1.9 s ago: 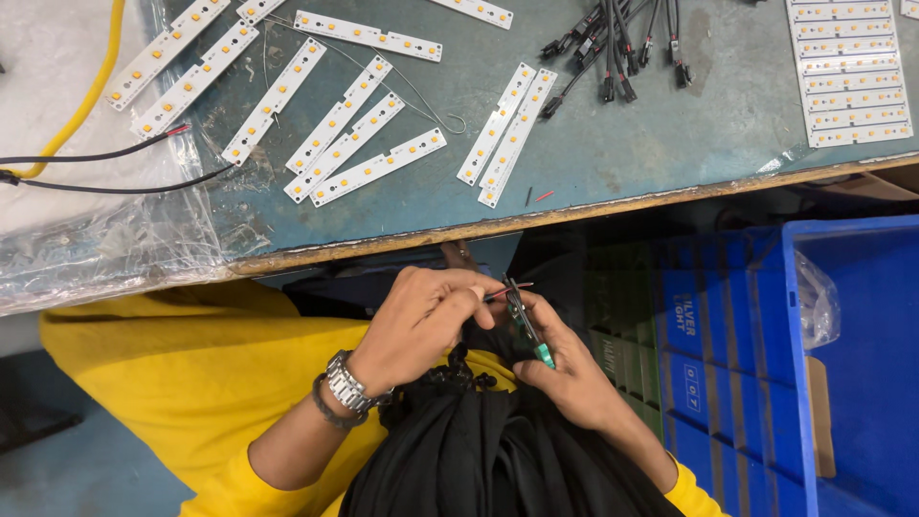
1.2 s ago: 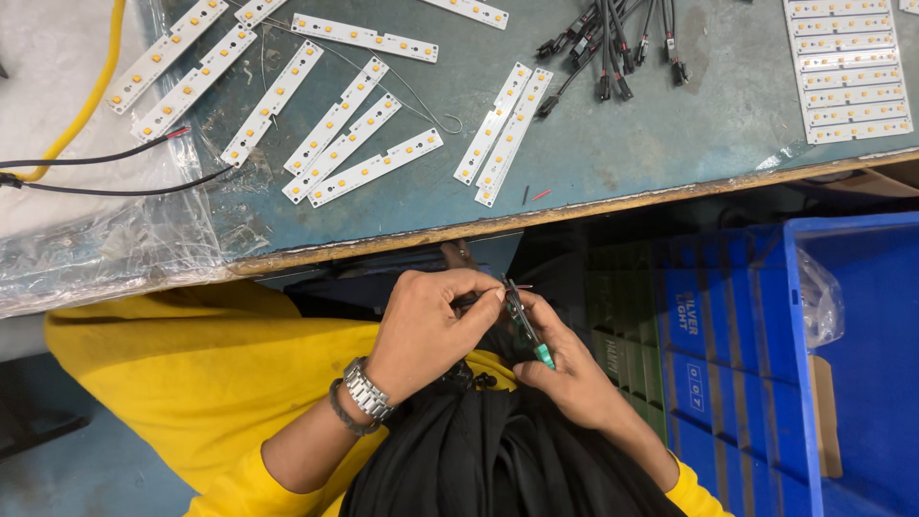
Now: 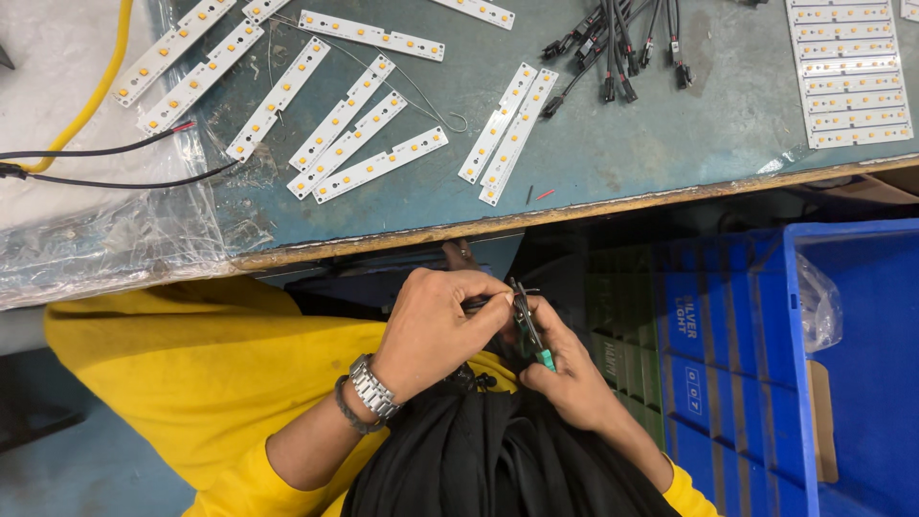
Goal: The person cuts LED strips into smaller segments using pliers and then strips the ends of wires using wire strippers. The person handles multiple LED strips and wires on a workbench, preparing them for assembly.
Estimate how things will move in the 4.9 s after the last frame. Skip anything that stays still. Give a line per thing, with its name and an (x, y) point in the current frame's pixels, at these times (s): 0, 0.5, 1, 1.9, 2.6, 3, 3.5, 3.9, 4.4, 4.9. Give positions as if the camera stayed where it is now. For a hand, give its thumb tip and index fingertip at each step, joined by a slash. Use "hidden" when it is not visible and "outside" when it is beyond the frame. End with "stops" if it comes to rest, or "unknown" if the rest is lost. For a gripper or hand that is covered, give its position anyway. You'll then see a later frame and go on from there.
green-handled wire stripper: (533, 333) (533, 333) (543, 328) (585, 220) (583, 219) (588, 213) (575, 281) (566, 294) (555, 296) (540, 305)
black and red connector wire: (478, 302) (478, 302) (490, 291) (524, 146) (521, 145) (520, 146) (520, 233) (498, 242) (502, 251) (477, 267)
left hand: (504, 301)/(508, 297) (505, 302)/(510, 301) (516, 292)/(520, 300) (559, 164)/(556, 169) (555, 158)/(552, 166) (561, 158)/(561, 163) (511, 242)/(540, 200) (496, 252)/(516, 212) (508, 260)/(516, 242) (505, 268)/(490, 276)
right hand: (530, 377)/(505, 314) (527, 377)/(506, 316) (538, 376)/(513, 309) (585, 271)/(549, 186) (579, 265)/(547, 189) (592, 272)/(548, 171) (576, 337)/(543, 243) (560, 343)/(533, 254) (552, 347)/(517, 261) (546, 358)/(508, 266)

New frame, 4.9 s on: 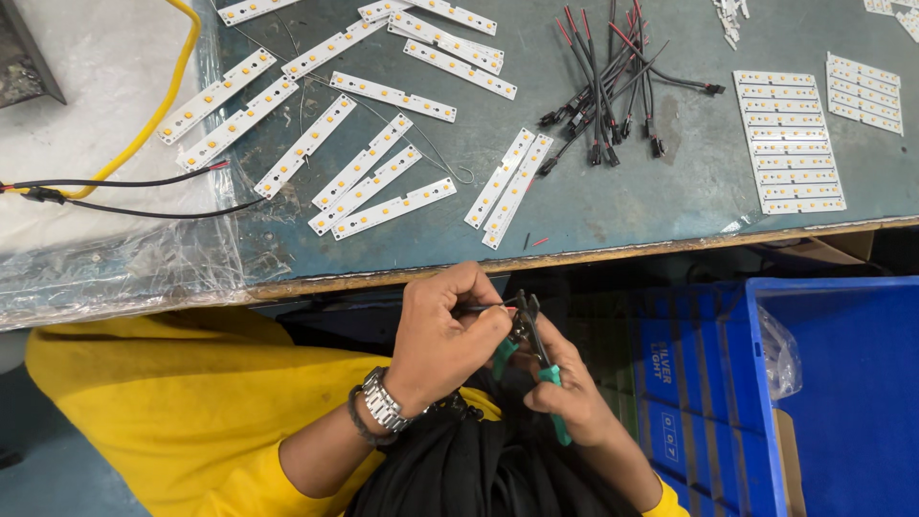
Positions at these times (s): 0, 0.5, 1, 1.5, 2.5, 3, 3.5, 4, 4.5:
black and red connector wire: (478, 307) (486, 310) (483, 318) (485, 319) (461, 295) (464, 320) (465, 333) (465, 332) (456, 315)
left hand: (504, 310)/(490, 316) (511, 309)/(514, 309) (513, 316)/(517, 308) (517, 316)/(520, 313) (484, 294)/(483, 288) (490, 306)/(489, 295) (488, 314)/(492, 299) (490, 314)/(493, 299) (505, 335)/(506, 322)
right hand: (538, 398)/(503, 308) (526, 387)/(510, 325) (528, 382)/(517, 342) (527, 384)/(520, 355) (557, 394)/(515, 325) (526, 393)/(488, 328) (527, 388)/(499, 338) (530, 383)/(510, 352) (546, 395)/(539, 363)

